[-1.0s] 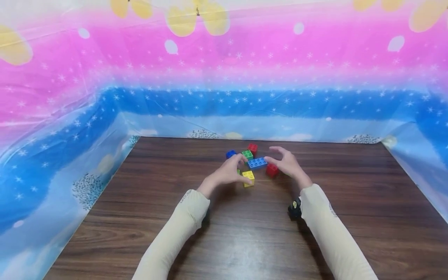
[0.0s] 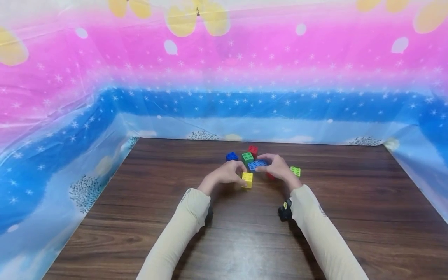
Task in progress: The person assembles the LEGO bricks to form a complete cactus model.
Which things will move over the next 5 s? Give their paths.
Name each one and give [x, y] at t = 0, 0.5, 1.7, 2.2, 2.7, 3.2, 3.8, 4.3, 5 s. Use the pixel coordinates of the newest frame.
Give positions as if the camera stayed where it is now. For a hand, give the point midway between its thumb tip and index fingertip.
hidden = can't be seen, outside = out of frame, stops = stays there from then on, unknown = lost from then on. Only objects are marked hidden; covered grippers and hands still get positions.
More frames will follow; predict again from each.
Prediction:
right hand: [251, 162] [251, 163] [254, 159] [252, 159] [248, 167] [246, 170] stops

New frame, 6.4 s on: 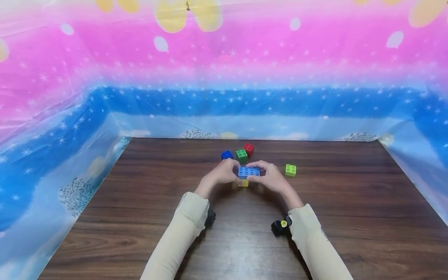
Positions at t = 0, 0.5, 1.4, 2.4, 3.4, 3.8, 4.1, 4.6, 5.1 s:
long red brick: hidden hidden [218, 170] [210, 161] [229, 162] [233, 163] [224, 163] [217, 167] [216, 168]
left hand: [238, 176] [231, 167] [216, 170] [208, 158] [227, 159] [230, 160] [222, 160] [214, 164] [212, 167]

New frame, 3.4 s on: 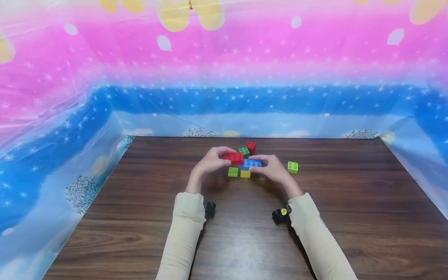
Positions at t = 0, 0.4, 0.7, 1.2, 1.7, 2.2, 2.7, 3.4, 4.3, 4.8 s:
long red brick: [232, 159] [236, 160] [227, 160] [220, 164] [219, 166] [220, 166] [213, 165] stops
left hand: [230, 156] [232, 157] [225, 158] [217, 162] [214, 165] [215, 165] [223, 157] [240, 163] stops
right hand: [244, 162] [244, 162] [244, 162] [244, 163] [244, 163] [244, 163] [244, 162] [244, 162] [273, 149] [289, 154]

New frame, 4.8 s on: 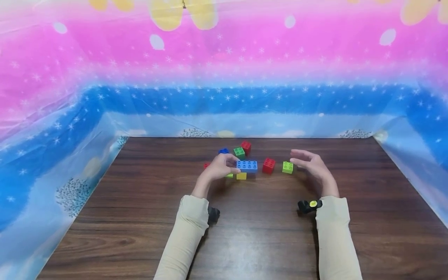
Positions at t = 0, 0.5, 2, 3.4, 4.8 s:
lime green square brick: [288, 167] [288, 166] [264, 153] [244, 163] [243, 165]
right hand: [284, 154] [277, 163] [255, 151] [236, 161] [236, 163]

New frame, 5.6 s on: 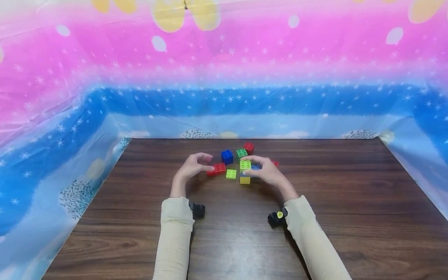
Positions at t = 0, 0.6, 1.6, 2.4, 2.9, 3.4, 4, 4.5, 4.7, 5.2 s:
long red brick: [216, 170] [216, 168] [223, 150] [235, 158] [239, 160] stops
left hand: [210, 161] [211, 168] [217, 150] [229, 157] [232, 159] stops

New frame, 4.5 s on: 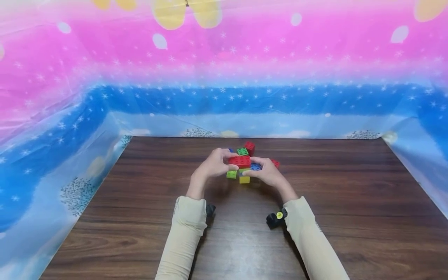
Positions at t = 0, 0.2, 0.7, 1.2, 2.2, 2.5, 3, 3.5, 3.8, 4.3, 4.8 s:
left hand: [234, 161] [234, 161] [235, 161] [234, 161] [231, 161] [223, 161] [222, 150] [223, 153] [225, 153] [222, 152] [220, 145]

